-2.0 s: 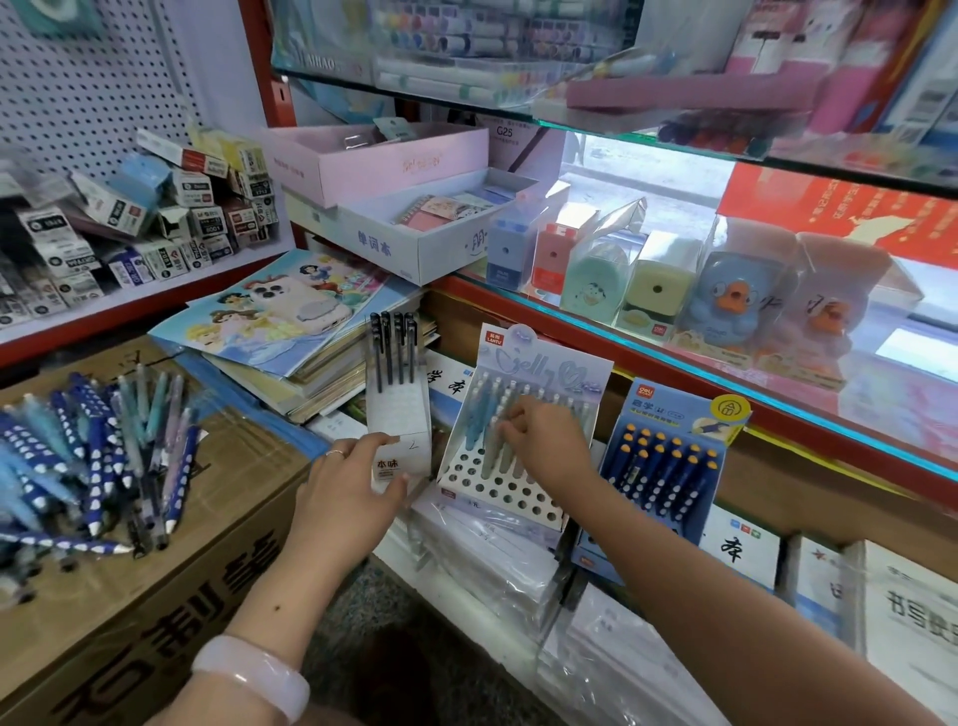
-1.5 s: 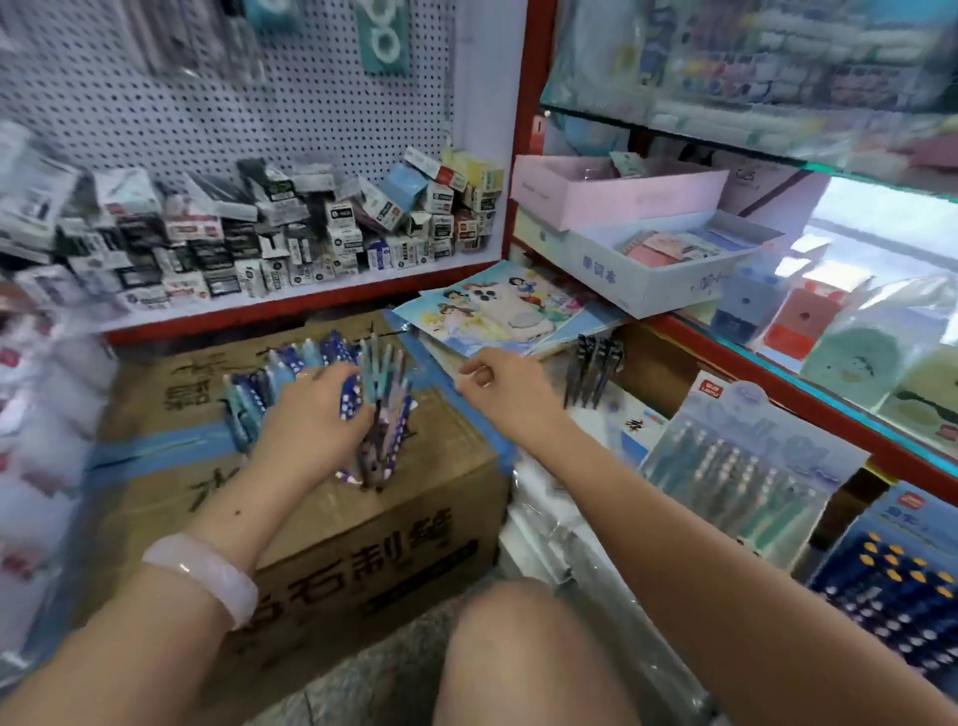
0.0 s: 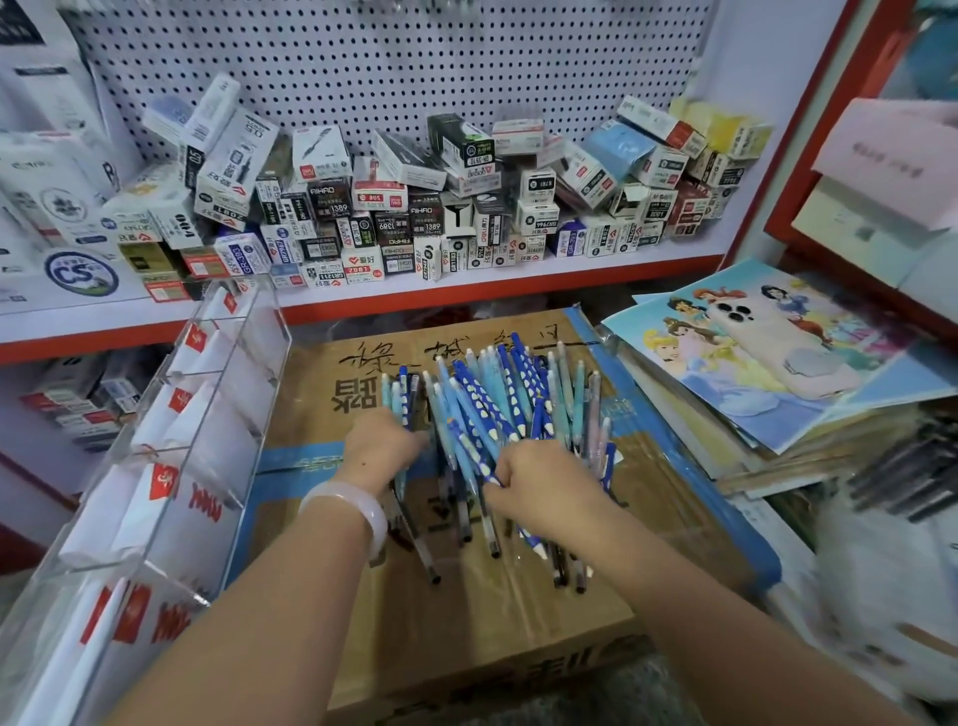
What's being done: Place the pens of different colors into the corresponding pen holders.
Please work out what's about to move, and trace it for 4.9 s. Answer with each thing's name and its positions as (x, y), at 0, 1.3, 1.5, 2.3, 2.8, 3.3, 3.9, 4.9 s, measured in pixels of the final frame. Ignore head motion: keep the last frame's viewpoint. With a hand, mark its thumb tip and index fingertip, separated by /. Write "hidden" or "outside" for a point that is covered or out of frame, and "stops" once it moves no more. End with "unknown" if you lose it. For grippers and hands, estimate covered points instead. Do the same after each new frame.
bunch of assorted pens: (401, 457) outside outside outside outside outside outside (853, 527)
blue polka-dot pen: (509, 509) outside hidden outside outside hidden hidden hidden
blue polka-dot pen: hidden outside outside outside outside outside outside (845, 460)
left hand: (423, 431)/(401, 443) outside outside outside outside outside outside (889, 512)/(901, 533)
right hand: (491, 481)/(514, 495) outside outside outside outside outside outside outside

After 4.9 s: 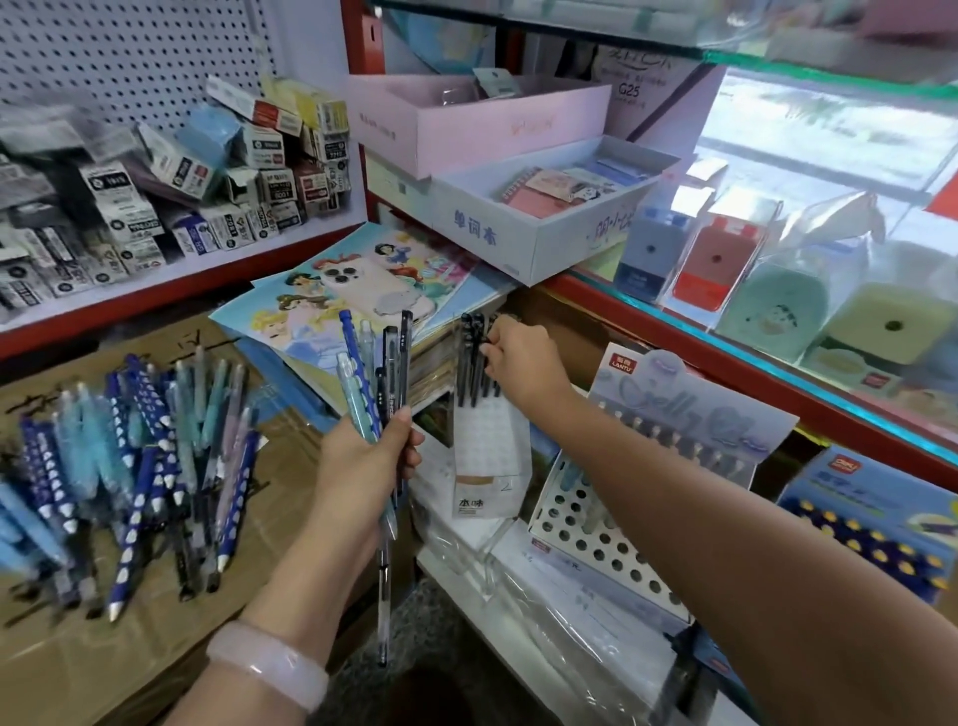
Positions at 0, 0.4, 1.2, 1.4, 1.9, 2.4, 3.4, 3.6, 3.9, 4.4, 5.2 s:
bunch of assorted pens: (380, 427) (405, 427) (374, 435) (374, 430) (390, 431) (384, 449) (376, 436) (385, 436) (388, 441) (360, 445) (348, 435)
black gel pen: (404, 374) (434, 390) (502, 354) (499, 362) hidden hidden hidden hidden hidden hidden hidden
black gel pen: hidden hidden (391, 404) (391, 401) (408, 400) (468, 372) (503, 376) hidden hidden hidden hidden
black gel pen: hidden hidden hidden hidden hidden (397, 452) (390, 439) (402, 439) (416, 440) (490, 333) (474, 363)
black gel pen: (383, 602) (395, 619) (394, 624) (393, 619) (407, 624) (409, 647) (402, 619) (413, 623) (421, 634) (400, 626) (389, 612)
blue polka-dot pen: (361, 377) (394, 383) (360, 398) (360, 394) (378, 391) (374, 411) (367, 398) (380, 396) (382, 404) (351, 409) (340, 401)
left hand: (403, 405)/(409, 416) (437, 419)/(440, 433) (404, 424)/(408, 436) (405, 423)/(410, 436) (423, 426)/(426, 443) (422, 440)/(427, 460) (407, 430)/(416, 442) (419, 434)/(427, 444) (426, 443)/(435, 449) (395, 444)/(406, 451) (384, 434)/(391, 442)
right hand: (483, 342)/(493, 347) (441, 320)/(441, 348) (510, 314)/(513, 321) (499, 325)/(503, 337) (479, 323)/(483, 341) (506, 292)/(499, 306) (509, 349)/(517, 355) (456, 345)/(462, 370) (417, 388)/(416, 411) (520, 296)/(515, 305) (475, 316)/(483, 317)

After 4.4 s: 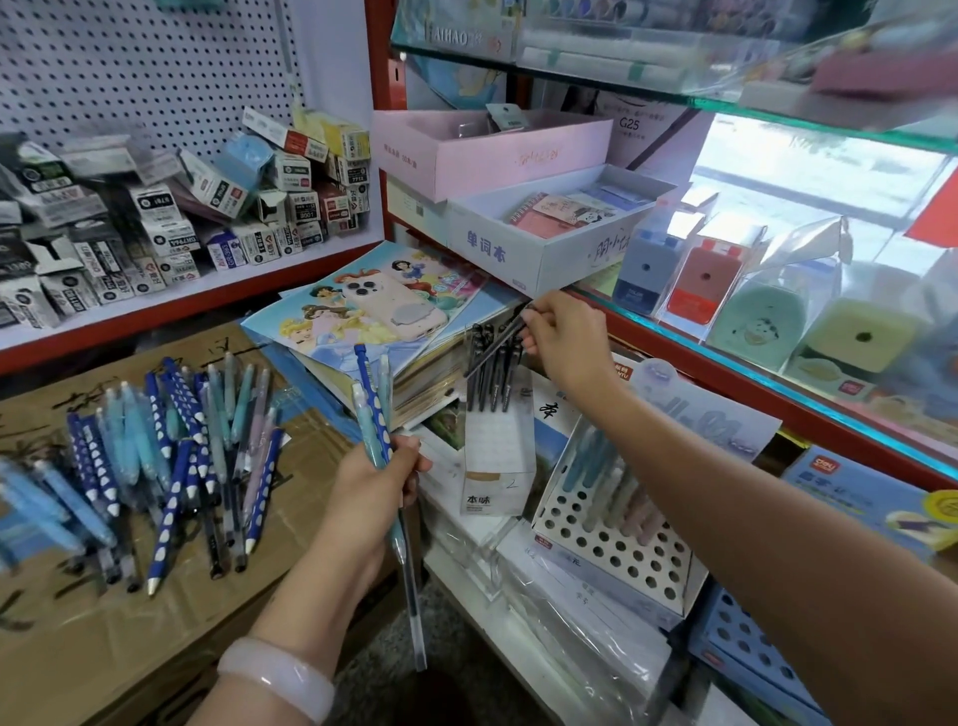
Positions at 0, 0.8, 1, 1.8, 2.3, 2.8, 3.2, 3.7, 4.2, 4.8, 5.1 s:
bunch of assorted pens: (380, 439) (369, 429) (371, 429) (360, 432) (354, 428) (351, 427) (353, 424) (354, 423) (390, 433) (480, 463) (621, 503)
black gel pen: (498, 341) (484, 369) (484, 370) (472, 386) hidden hidden hidden hidden hidden hidden hidden
black gel pen: (413, 603) (404, 590) (405, 588) (413, 591) (437, 558) (509, 390) (494, 388) (498, 378) (491, 383) hidden hidden
blue polka-dot pen: (373, 406) (363, 398) (364, 397) (351, 400) (336, 394) (338, 393) (341, 391) (347, 390) (408, 407) (558, 401) (797, 487)
teal gel pen: hidden hidden hidden hidden hidden hidden hidden hidden (388, 401) (496, 429) (643, 479)
light blue gel pen: hidden hidden hidden hidden hidden (351, 442) (353, 444) (355, 442) (384, 455) (471, 479) (610, 506)
left hand: (411, 438)/(421, 445) (401, 429)/(408, 436) (401, 428)/(408, 435) (396, 431)/(404, 435) (389, 414)/(403, 425) (383, 427)/(392, 427) (387, 425)/(392, 423) (387, 424)/(396, 423) (405, 414)/(412, 432) (496, 461)/(512, 469) (637, 507)/(646, 522)
right hand: (526, 308)/(522, 316) (485, 325)/(492, 326) (489, 325)/(496, 327) (476, 351)/(492, 361) (403, 506)/(399, 494) (514, 340)/(518, 312) (514, 341)/(517, 336) (504, 340)/(510, 334) (488, 356)/(502, 365) (575, 352)/(579, 377) (811, 440)/(835, 465)

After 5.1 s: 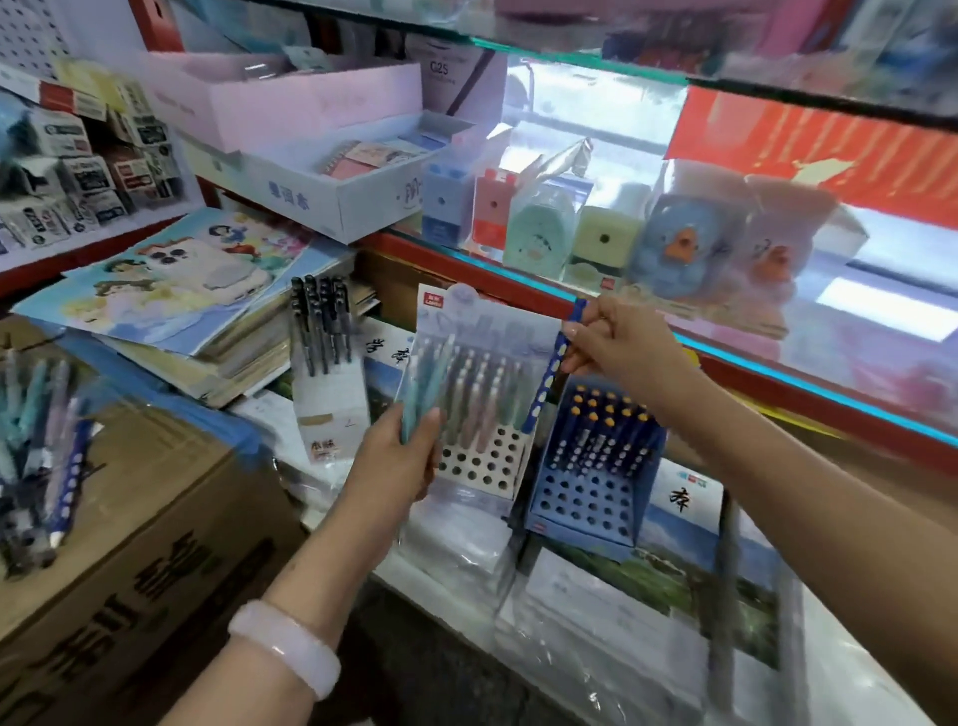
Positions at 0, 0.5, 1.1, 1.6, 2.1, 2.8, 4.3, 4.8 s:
bunch of assorted pens: (419, 407) (430, 451) (455, 450) hidden hidden hidden hidden hidden
blue polka-dot pen: (554, 364) (621, 442) hidden hidden hidden hidden hidden hidden
teal gel pen: (436, 383) (444, 426) (483, 428) (523, 385) (513, 399) hidden (504, 406) hidden
light blue gel pen: (410, 412) (422, 465) (441, 468) (415, 461) (407, 452) (452, 430) hidden hidden
left hand: (432, 407)/(444, 419) (442, 452)/(451, 451) (468, 460)/(481, 466) (436, 452)/(456, 450) (424, 448)/(435, 453) (448, 445)/(469, 420) (336, 396)/(317, 357) outside
right hand: (562, 324)/(574, 339) (624, 418)/(637, 424) (562, 393)/(565, 402) (561, 331)/(556, 339) (519, 364)/(527, 367) (456, 390)/(456, 405) (458, 320)/(460, 303) outside

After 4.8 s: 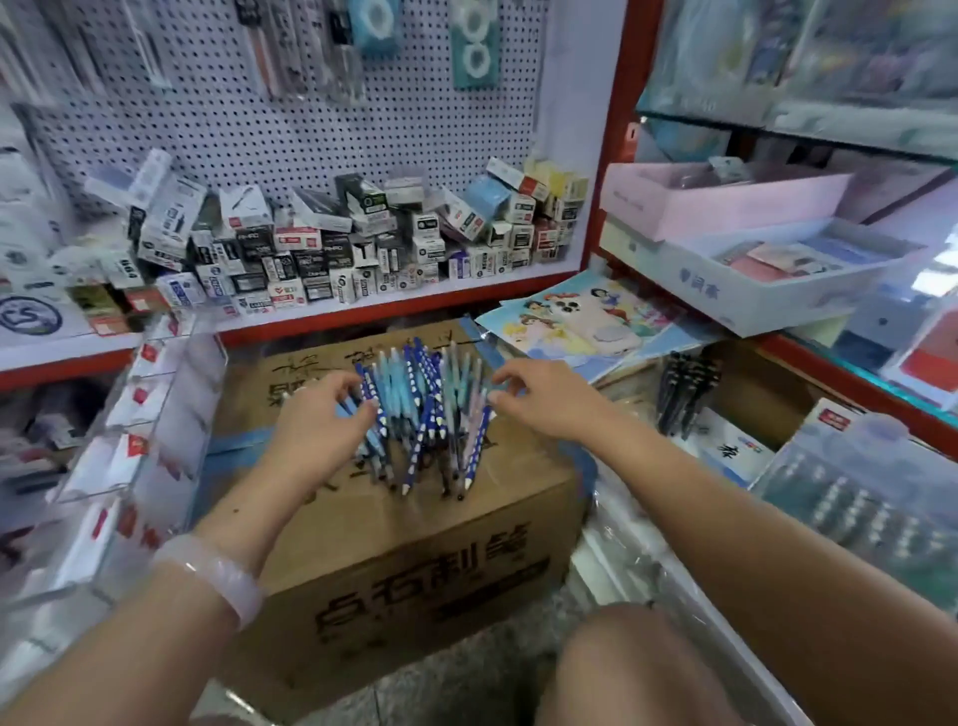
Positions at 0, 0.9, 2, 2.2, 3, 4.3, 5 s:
bunch of assorted pens: (356, 427) (334, 436) (393, 396) (446, 384) (860, 580) (837, 624) (808, 617)
blue polka-dot pen: hidden hidden (435, 346) (500, 338) outside hidden hidden
black gel pen: hidden hidden hidden hidden hidden (945, 632) outside
black gel pen: hidden hidden hidden hidden hidden (908, 586) (875, 586)
left hand: (375, 394)/(364, 375) (365, 414)/(319, 383) (419, 397)/(404, 381) (469, 397)/(457, 378) (953, 596)/(932, 589) (943, 652)/(949, 654) (910, 638)/(894, 646)
right hand: (488, 387)/(488, 373) (428, 386)/(428, 379) (457, 306)/(455, 314) (527, 295)/(527, 307) outside outside outside

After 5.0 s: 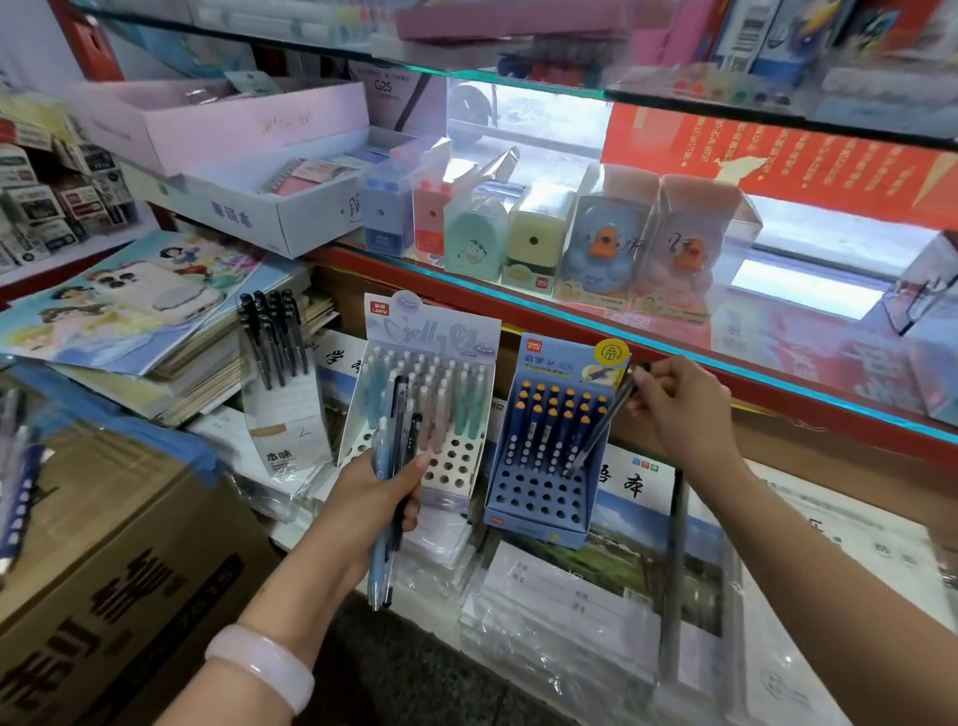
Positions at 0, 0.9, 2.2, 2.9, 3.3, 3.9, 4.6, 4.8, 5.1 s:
bunch of assorted pens: (392, 476) (158, 405) (174, 413) (175, 413) (192, 410) (189, 428) (151, 420) (158, 421) (172, 417)
black gel pen: (603, 422) (293, 303) hidden hidden hidden hidden hidden hidden hidden
black gel pen: (410, 457) (180, 388) (249, 321) (291, 339) hidden hidden hidden hidden hidden
black gel pen: (398, 431) (129, 370) (153, 371) (158, 371) (183, 365) (240, 288) (253, 350) (249, 360) hidden
left hand: (428, 455)/(419, 468) (181, 383)/(185, 384) (194, 383)/(205, 380) (198, 384)/(205, 382) (218, 387)/(221, 389) (209, 418)/(217, 413) (171, 400)/(175, 393) (179, 398)/(184, 393) (198, 392)/(207, 386)
right hand: (638, 368)/(640, 380) (295, 268)/(309, 272) (262, 266)/(262, 274) (292, 310)/(301, 313) (203, 295)/(224, 316) (262, 207)/(264, 232) (250, 323)/(263, 331) (247, 337)/(263, 355) (198, 332)/(213, 359)

